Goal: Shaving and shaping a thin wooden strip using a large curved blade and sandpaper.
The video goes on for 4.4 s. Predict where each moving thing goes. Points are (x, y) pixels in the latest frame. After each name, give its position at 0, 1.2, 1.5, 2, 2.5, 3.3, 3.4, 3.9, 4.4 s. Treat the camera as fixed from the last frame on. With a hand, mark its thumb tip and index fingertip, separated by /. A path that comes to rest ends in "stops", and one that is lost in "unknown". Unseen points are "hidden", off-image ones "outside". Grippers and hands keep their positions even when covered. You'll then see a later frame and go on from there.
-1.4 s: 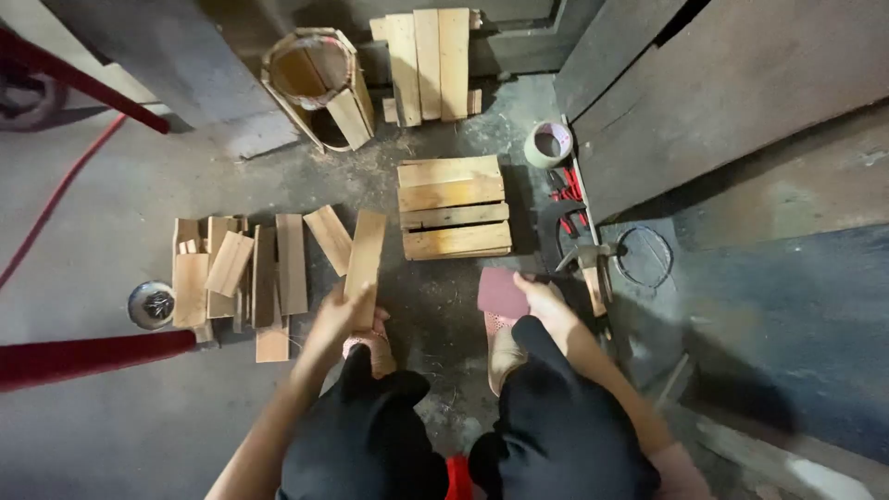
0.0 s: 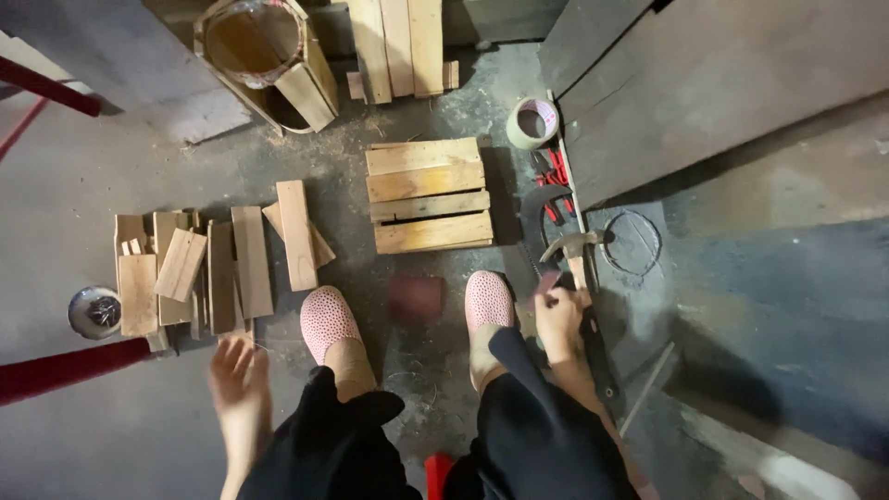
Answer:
small pale-backed sandpaper piece: (547, 283) (413, 275) stops
claw hammer: (582, 289) (582, 289) (582, 289) (581, 284) (632, 289) (621, 304) stops
right hand: (541, 297)/(544, 296) (535, 311)/(552, 305) (572, 298)/(593, 299) (577, 288)/(590, 288) (625, 286)/(634, 288) (544, 305)/(549, 308) (534, 322)/(541, 326) (555, 325)/(566, 325) (524, 341)/(535, 345)

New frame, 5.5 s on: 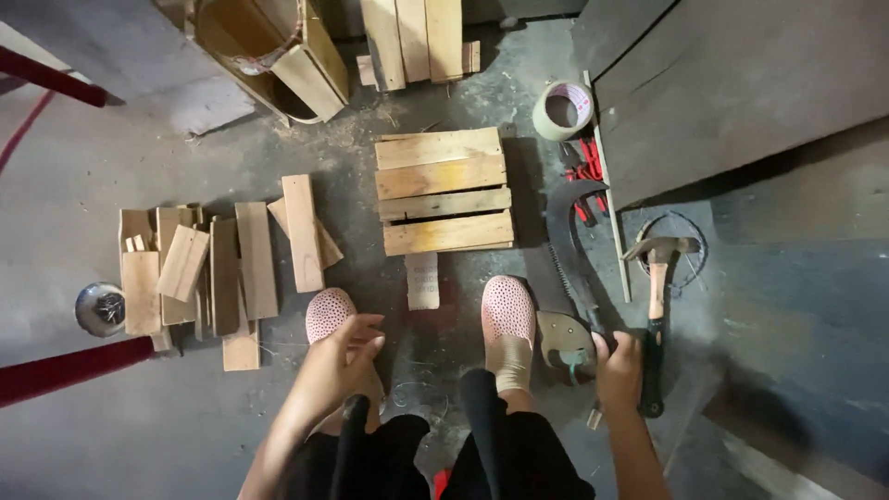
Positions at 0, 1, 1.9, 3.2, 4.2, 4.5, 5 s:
large curved billhook blade: (586, 301) (474, 248) (472, 252) (470, 254) outside outside outside
thin bamboo strip: (607, 190) (607, 190) (604, 183) (294, 194) (341, 336) (370, 424) outside
left hand: (379, 342)/(381, 322) (417, 320)/(422, 298) (412, 322)/(415, 300) (396, 271)/(393, 253) unknown
right hand: (596, 338)/(612, 335) (514, 296)/(526, 304) (616, 279)/(626, 279) (492, 269)/(499, 265) (830, 461)/(778, 443) outside outside

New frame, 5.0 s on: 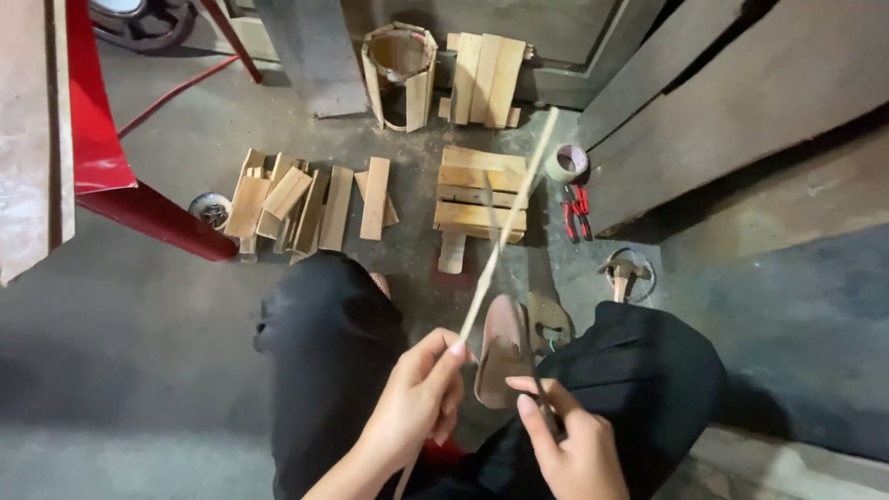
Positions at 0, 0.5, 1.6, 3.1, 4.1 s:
large curved billhook blade: (538, 382) (484, 273) (493, 260) (483, 268) (539, 247)
thin bamboo strip: (481, 292) (489, 230) (516, 199) (516, 198) (530, 205)
left hand: (463, 342)/(468, 366) (466, 281)/(464, 310) (464, 290)/(450, 316) (463, 284)/(449, 307) (467, 285)/(466, 319)
right hand: (528, 398)/(514, 383) (495, 334)/(506, 338) (510, 326)/(522, 318) (508, 343)/(526, 332) (549, 323)/(574, 315)

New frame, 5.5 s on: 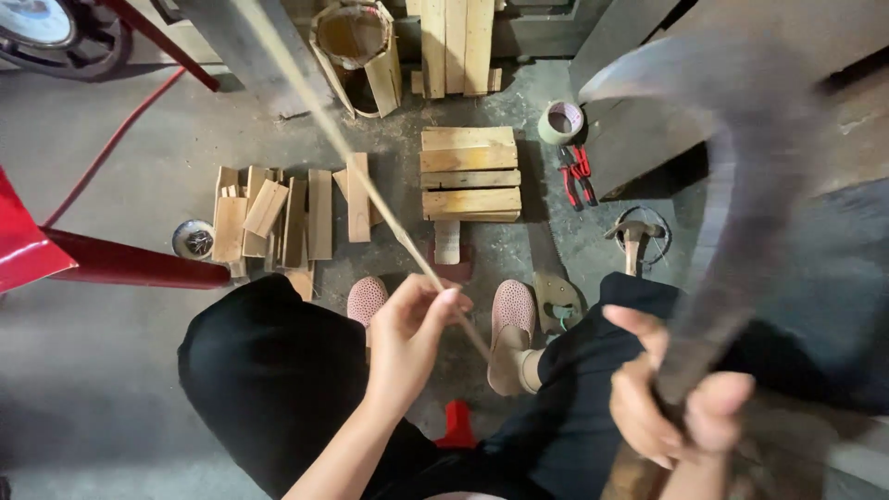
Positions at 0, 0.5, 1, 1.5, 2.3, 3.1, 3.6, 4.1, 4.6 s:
large curved billhook blade: (715, 299) (607, 260) (610, 247) (620, 256) (631, 260) (658, 257) (682, 262) (687, 257) (695, 268)
thin bamboo strip: (368, 187) (492, 322) (510, 337) (521, 332) (524, 329) (533, 333) (539, 339) (536, 317) (483, 279)
left hand: (453, 293)/(460, 300) (489, 362)/(467, 373) (491, 372)/(480, 380) (503, 382)/(496, 382) (500, 387)/(484, 397) (501, 387)/(494, 392) (508, 393)/(494, 396) (502, 389)/(490, 392) (479, 346)/(466, 352)
right hand: (737, 388)/(613, 313) (540, 309)/(538, 301) (540, 279)/(564, 297) (556, 275)/(573, 289) (570, 273)/(578, 298) (595, 265)/(594, 270) (622, 258)/(627, 304) (627, 262)/(624, 281) (630, 270)/(628, 284)

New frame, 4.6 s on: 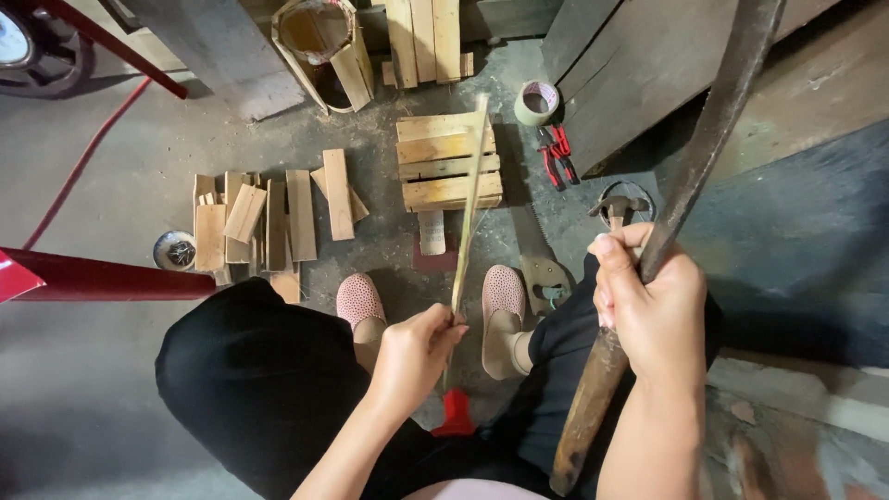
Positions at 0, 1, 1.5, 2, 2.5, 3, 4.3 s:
large curved billhook blade: (664, 233) (634, 223) (641, 224) (666, 223) (599, 242) (433, 275) (440, 268)
thin bamboo strip: (463, 264) (544, 288) (548, 288) (440, 222) (433, 226) (471, 235) (478, 243)
left hand: (463, 331)/(450, 338) (504, 377)/(490, 381) (497, 368)/(489, 373) (458, 308)/(457, 303) (429, 286)/(452, 269) (420, 310)/(445, 321) (421, 328)/(428, 333)
right hand: (601, 241)/(601, 255) (579, 237)/(585, 277) (588, 240)/(590, 283) (596, 249)/(580, 281) (574, 307)/(559, 257) (464, 325)/(478, 265) (463, 317)/(478, 264)

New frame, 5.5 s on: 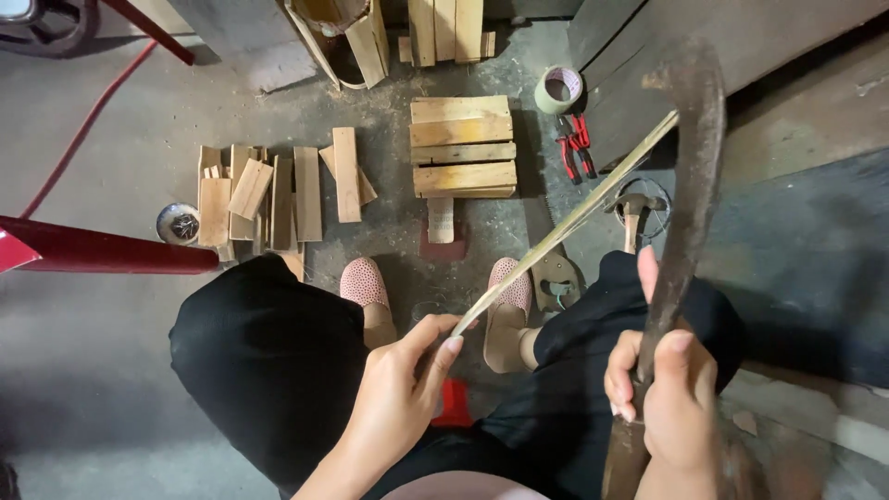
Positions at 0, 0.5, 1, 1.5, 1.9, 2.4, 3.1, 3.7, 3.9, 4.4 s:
large curved billhook blade: (674, 285) (708, 320) (582, 279) (530, 280) (523, 281) (525, 281) (468, 285) (490, 296) (489, 300) (490, 282)
thin bamboo strip: (528, 261) (480, 227) (471, 248) (483, 262) (486, 263) (485, 262) (437, 221) (453, 225) (453, 230) (460, 214)
left hand: (459, 344)/(468, 333) (450, 304)/(470, 306) (486, 298)/(497, 292) (487, 304)/(494, 309) (484, 304)/(492, 307) (480, 300)/(487, 299) (448, 270)/(446, 283) (444, 271)/(451, 270) (444, 270)/(452, 266) (450, 267)/(455, 244)
right hand: (679, 328)/(648, 259) (735, 404)/(639, 274) (611, 336)/(553, 235) (558, 349)/(489, 359) (551, 350)/(523, 427) (556, 357)/(497, 405) (491, 340)/(471, 260) (508, 342)/(463, 276) (506, 339)/(462, 276) (505, 329)/(484, 265)

